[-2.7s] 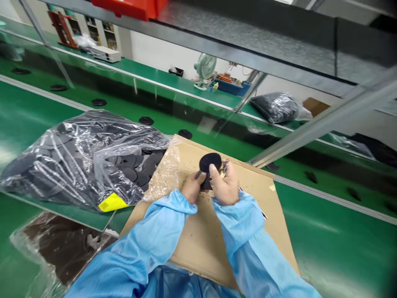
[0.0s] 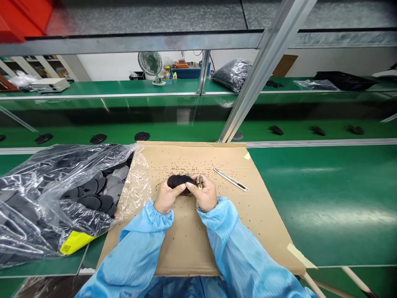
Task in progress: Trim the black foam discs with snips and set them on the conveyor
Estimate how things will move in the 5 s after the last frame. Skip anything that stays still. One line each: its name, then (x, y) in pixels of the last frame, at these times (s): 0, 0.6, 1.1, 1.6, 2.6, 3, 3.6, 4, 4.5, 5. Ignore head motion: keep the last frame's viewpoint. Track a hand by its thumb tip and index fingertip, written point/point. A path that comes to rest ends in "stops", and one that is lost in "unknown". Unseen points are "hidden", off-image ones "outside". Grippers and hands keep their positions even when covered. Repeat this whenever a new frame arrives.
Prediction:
snips with cream handles: (200, 182) (195, 187) (193, 188) (194, 189) (199, 196) (198, 196) (202, 192) (189, 181) (185, 182) (185, 182)
black foam disc: (181, 183) (181, 180) (181, 181) (177, 179) (183, 188) (183, 188) (176, 180) (168, 176) stops
left hand: (186, 185)/(184, 181) (181, 180)/(181, 174) (180, 182)/(184, 178) (180, 182)/(175, 173) (178, 189)/(178, 189) (177, 188)/(178, 188) (178, 181)/(171, 179) (167, 174)/(166, 176) (170, 176)/(167, 173) (170, 175)/(167, 172)
right hand: (187, 183)/(190, 179) (186, 185)/(184, 181) (187, 186)/(182, 185) (186, 185)/(182, 181) (190, 182)/(189, 181) (190, 182)/(189, 180) (194, 181)/(196, 170) (184, 184)/(187, 170) (184, 185)/(182, 172) (188, 187)/(181, 174)

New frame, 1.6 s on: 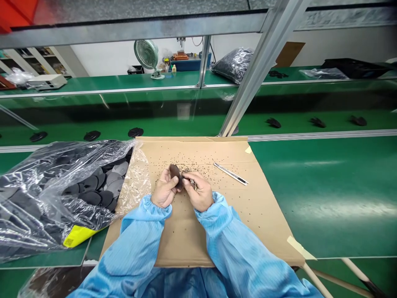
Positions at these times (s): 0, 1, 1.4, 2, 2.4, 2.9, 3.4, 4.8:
snips with cream handles: (193, 184) (199, 191) (198, 191) (202, 186) (188, 176) (184, 177) (184, 177) (181, 188)
black foam disc: (176, 175) (180, 183) (180, 183) (173, 175) (166, 171) (167, 172) (166, 172) (165, 179)
left hand: (179, 177)/(175, 169) (177, 184)/(177, 184) (176, 183)/(177, 183) (177, 177)/(171, 174) (166, 170)/(165, 172) (169, 171)/(166, 169) (169, 171)/(166, 167) (171, 170)/(171, 169)
right hand: (185, 180)/(181, 176) (189, 177)/(188, 176) (189, 177)/(188, 175) (193, 176)/(195, 165) (183, 179)/(186, 165) (183, 180)/(181, 167) (188, 182)/(181, 169) (181, 191)/(173, 178)

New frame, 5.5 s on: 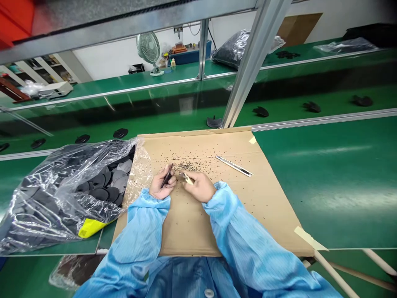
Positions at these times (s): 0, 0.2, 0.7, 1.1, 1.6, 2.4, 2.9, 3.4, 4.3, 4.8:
snips with cream handles: (187, 178) (196, 173) (197, 171) (197, 171) (204, 170) (197, 167) (185, 175) (185, 175) (186, 178) (180, 182)
black foam disc: (167, 175) (165, 174) (172, 168) (156, 121) (157, 127) stops
black foam disc: (214, 123) (214, 123) (214, 123) (214, 123) (220, 119) (169, 158) (160, 176) (160, 176) (162, 175) (167, 178)
left hand: (171, 166)/(173, 165) (168, 166)/(171, 163) (170, 166)/(167, 159) (165, 123)/(163, 120) (213, 127)/(210, 125) (166, 156)/(162, 149) (165, 168)/(164, 164) (166, 168)/(164, 164) (165, 167)/(163, 163) (169, 169)/(171, 166)
right hand: (185, 183)/(176, 173) (190, 170)/(185, 165) (192, 167)/(188, 165) (192, 166)/(188, 164) (200, 162)/(196, 160) (190, 169)/(189, 162) (184, 178)/(180, 169) (187, 179)/(180, 169) (183, 180)/(178, 171) (181, 186)/(176, 175)

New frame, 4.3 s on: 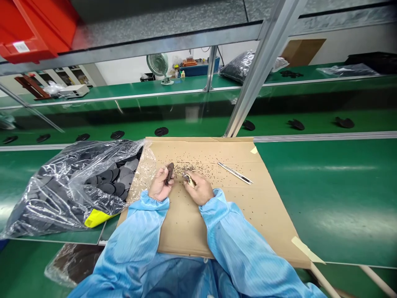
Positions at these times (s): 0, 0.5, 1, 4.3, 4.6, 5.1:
snips with cream handles: (189, 180) (182, 184) (182, 184) (172, 168) (184, 180) (196, 170)
black foam disc: (169, 173) (172, 176) (172, 178) (142, 132) stops
black foam disc: (249, 125) (249, 125) (249, 125) (173, 165) (178, 169) (180, 172)
left hand: (170, 168)/(168, 164) (174, 170)/(175, 168) (175, 171)/(176, 168) (168, 164)/(174, 163) (175, 167)/(178, 166) (181, 170)/(182, 166)
right hand: (186, 182)/(182, 173) (183, 187)/(179, 177) (185, 188)/(180, 179) (165, 166)/(163, 160) (185, 178)/(178, 175) (189, 171)/(190, 169)

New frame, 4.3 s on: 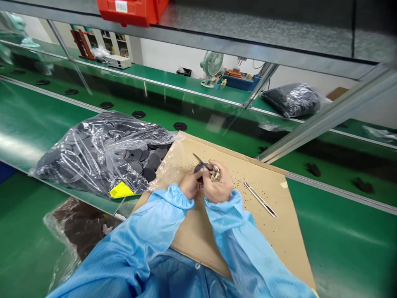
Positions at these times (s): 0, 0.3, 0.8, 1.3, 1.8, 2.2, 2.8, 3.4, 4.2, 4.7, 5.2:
snips with cream handles: (215, 174) (215, 188) (227, 183) (233, 184) (230, 184) (229, 185) (228, 186) (225, 191) (238, 186) stops
black foam disc: (202, 168) (206, 175) (205, 178) (206, 179) (204, 180) (203, 181) (201, 177) (201, 180) (206, 133) (198, 135) (198, 135)
left hand: (201, 166)/(205, 167) (211, 173)/(210, 171) (215, 177)/(212, 173) (214, 176)/(211, 173) (217, 183)/(213, 175) (218, 184)/(216, 177) (214, 177)/(209, 173) (216, 179)/(213, 178) (221, 138)/(223, 129) (254, 152)/(248, 151) (249, 151)/(246, 150)
right hand: (206, 169)/(207, 162) (216, 187)/(211, 182) (220, 181)/(220, 179) (223, 181)/(223, 182) (220, 182)/(221, 183) (218, 184)/(220, 180) (219, 183)/(218, 180) (220, 186)/(217, 186) (233, 180)/(230, 181) (240, 180)/(234, 182) (238, 180)/(232, 182)

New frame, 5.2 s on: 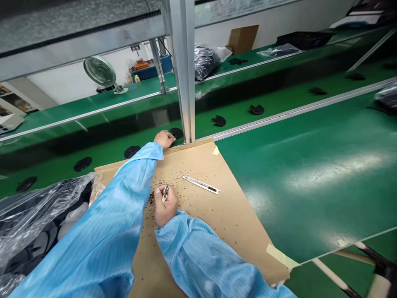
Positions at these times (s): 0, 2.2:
snips with cream handles: (165, 194) (149, 202)
black foam disc: (176, 133) (118, 232)
left hand: (175, 140)/(173, 139) (130, 216)/(142, 200)
right hand: (158, 189)/(157, 194) (133, 213)/(146, 203)

